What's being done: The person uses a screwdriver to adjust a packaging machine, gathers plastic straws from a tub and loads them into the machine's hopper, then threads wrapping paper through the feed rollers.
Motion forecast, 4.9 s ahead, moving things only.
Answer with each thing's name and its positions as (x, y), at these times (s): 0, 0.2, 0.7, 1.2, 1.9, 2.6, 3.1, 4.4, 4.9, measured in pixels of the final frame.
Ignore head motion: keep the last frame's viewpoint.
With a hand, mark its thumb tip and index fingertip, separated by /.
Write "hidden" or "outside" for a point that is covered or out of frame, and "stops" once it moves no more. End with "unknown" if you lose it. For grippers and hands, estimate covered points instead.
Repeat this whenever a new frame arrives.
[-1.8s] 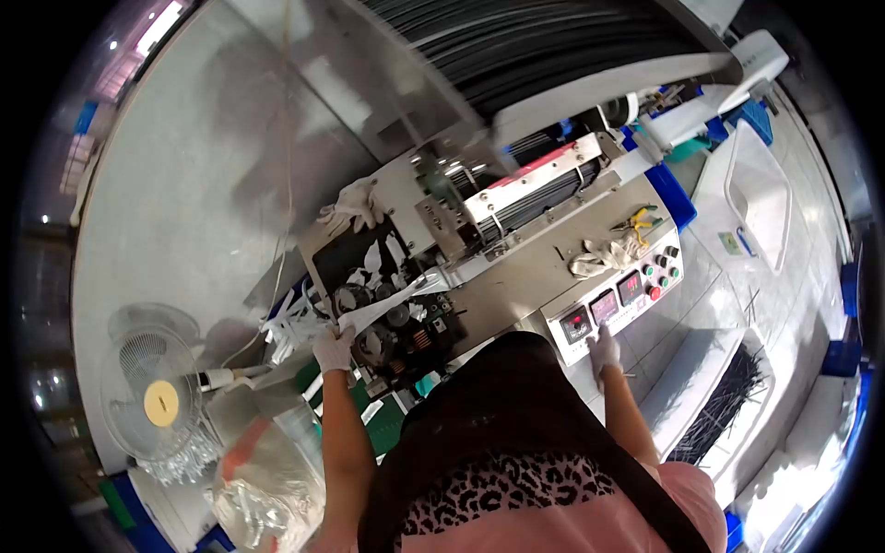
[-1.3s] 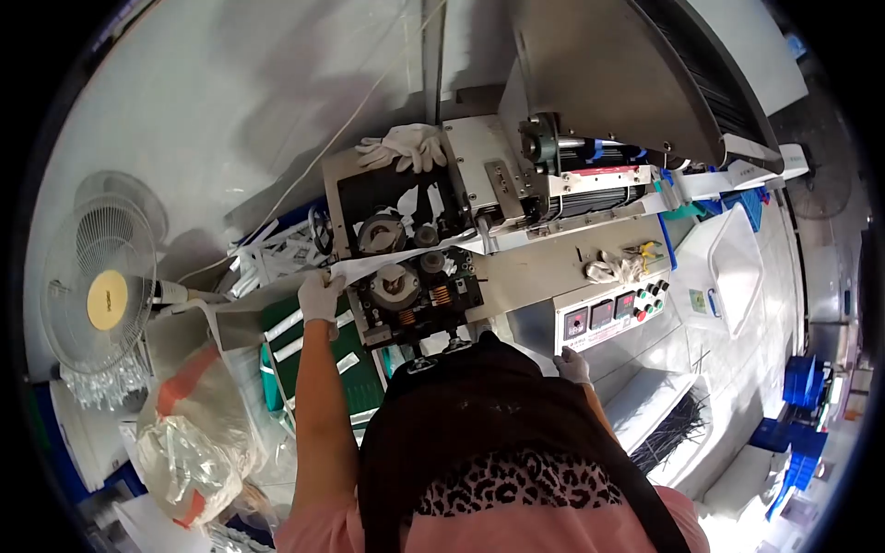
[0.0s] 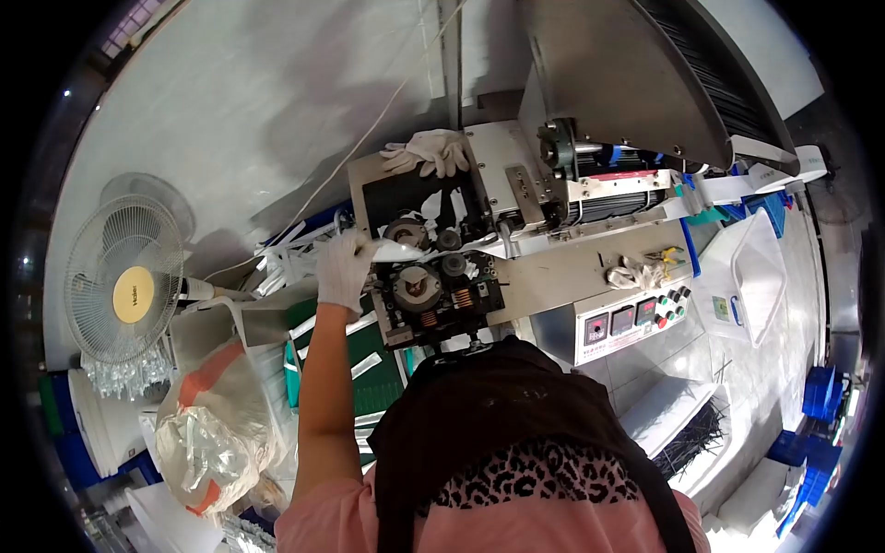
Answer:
torn length of white wrapping paper: (393, 252) (378, 235) (349, 256) (326, 235) (321, 259) (325, 275) (251, 258) hidden hidden
left hand: (380, 244)/(362, 248) (361, 234)/(344, 239) (323, 264)/(313, 283) (306, 248)/(299, 265) (312, 280)/(311, 287) (304, 278)/(306, 282) (244, 264)/(240, 268) (341, 209)/(336, 222) (344, 220)/(342, 220)
right hand: (565, 376)/(572, 369) (564, 366)/(573, 359) (634, 334)/(659, 332) (641, 325)/(663, 317) (549, 288)/(545, 274) (346, 280)/(349, 266) (409, 268)/(414, 253) (437, 251)/(434, 244) (450, 245)/(441, 236)

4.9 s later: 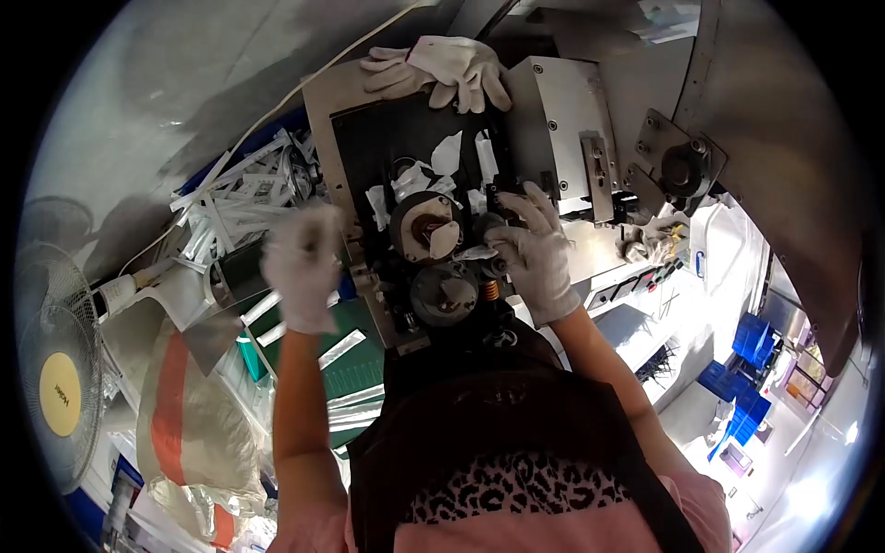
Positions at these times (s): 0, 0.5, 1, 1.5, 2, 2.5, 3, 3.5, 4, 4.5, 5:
small white paper wrapper scrap: (476, 253) hidden hidden hidden hidden hidden hidden (467, 201) (436, 269) (235, 280) (206, 218)
left hand: (335, 216)/(327, 212) (411, 272)/(409, 267) (482, 249)/(481, 220) (481, 246)/(492, 212) (478, 250)/(484, 220) (480, 261)/(483, 244) (482, 251)/(476, 244) (478, 256)/(472, 244) (416, 279)/(407, 274) (245, 311)/(244, 307) (177, 248)/(179, 248)
right hand: (506, 248)/(500, 240) (485, 254)/(478, 238) (487, 257)/(482, 244) (490, 256)/(484, 247) (497, 253)/(490, 234) (498, 260)/(496, 232) (583, 351)/(583, 346) (601, 368)/(603, 361) (617, 360)/(615, 354) (571, 360)/(571, 352) (579, 375)/(580, 368)

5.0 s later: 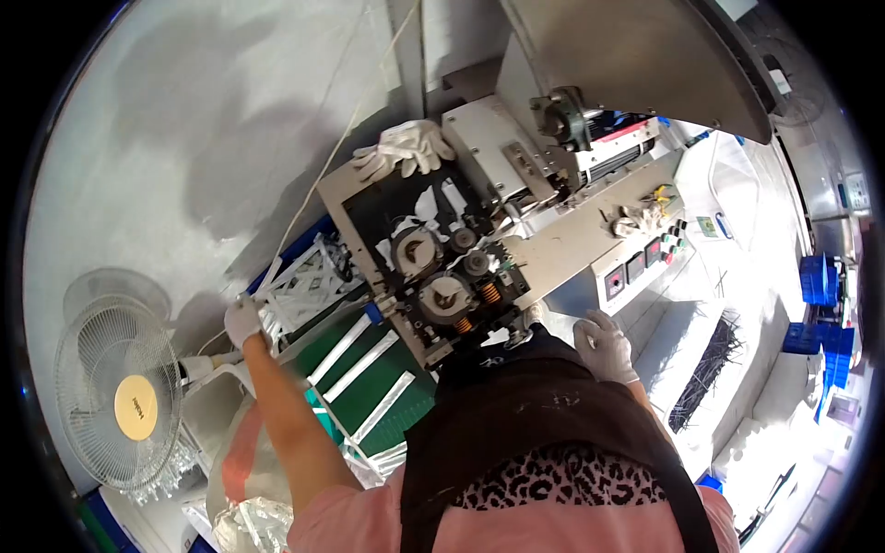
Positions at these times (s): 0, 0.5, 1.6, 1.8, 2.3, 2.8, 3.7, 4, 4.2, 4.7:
white wrapping paper roll: hidden (779, 94) (752, 103) (767, 102) (788, 126) stops
left hand: (248, 298)/(249, 302) (330, 387)/(325, 392) (511, 391)/(504, 401) (497, 402)/(489, 408) (503, 413)/(496, 419) (533, 415)/(519, 420) (504, 417)/(498, 424) (504, 433)/(501, 438) (494, 441)/(479, 447) (484, 238)/(475, 229)
right hand: (579, 333)/(580, 327) (748, 158)/(758, 149) (732, 80)/(734, 78) (727, 94)/(727, 89) (666, 247)/(665, 237) (666, 236)/(664, 235) (667, 249)/(674, 246) (655, 238)/(663, 239) (654, 239)/(660, 242) (579, 268)/(567, 279)

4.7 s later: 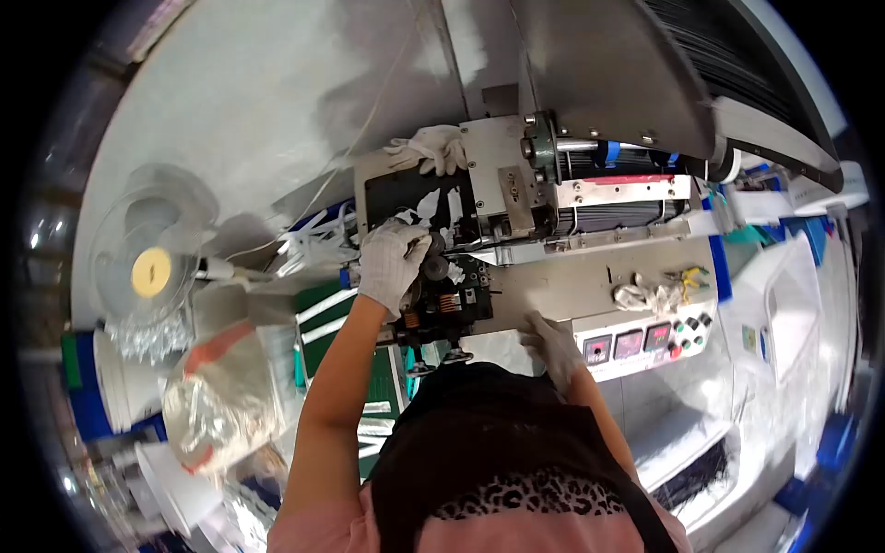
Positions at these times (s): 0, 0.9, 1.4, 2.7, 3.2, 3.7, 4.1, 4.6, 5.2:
white wrapping paper feed strip: (487, 253) (487, 253) (487, 253) (487, 253) (487, 253) (487, 253) (478, 254) (451, 254) (449, 253)
few black plastic straws: (498, 245) (498, 234) hidden (481, 250) (480, 247) (622, 283) (497, 288) (473, 281) hidden
left hand: (426, 243)/(422, 233) (363, 236)/(364, 230) (383, 257)/(387, 252) (358, 283)/(360, 280) (356, 281)/(357, 276) (362, 263)/(366, 255) (477, 238)/(467, 230) (438, 239)/(435, 234) (435, 243)/(430, 252)
right hand: (536, 314)/(526, 321) (495, 239)/(492, 247) (498, 243)/(504, 251) (492, 243)/(496, 256) (493, 244)/(498, 257) (620, 277)/(615, 288) (491, 262)/(476, 279) (449, 266)/(457, 274) (472, 258)/(470, 274)

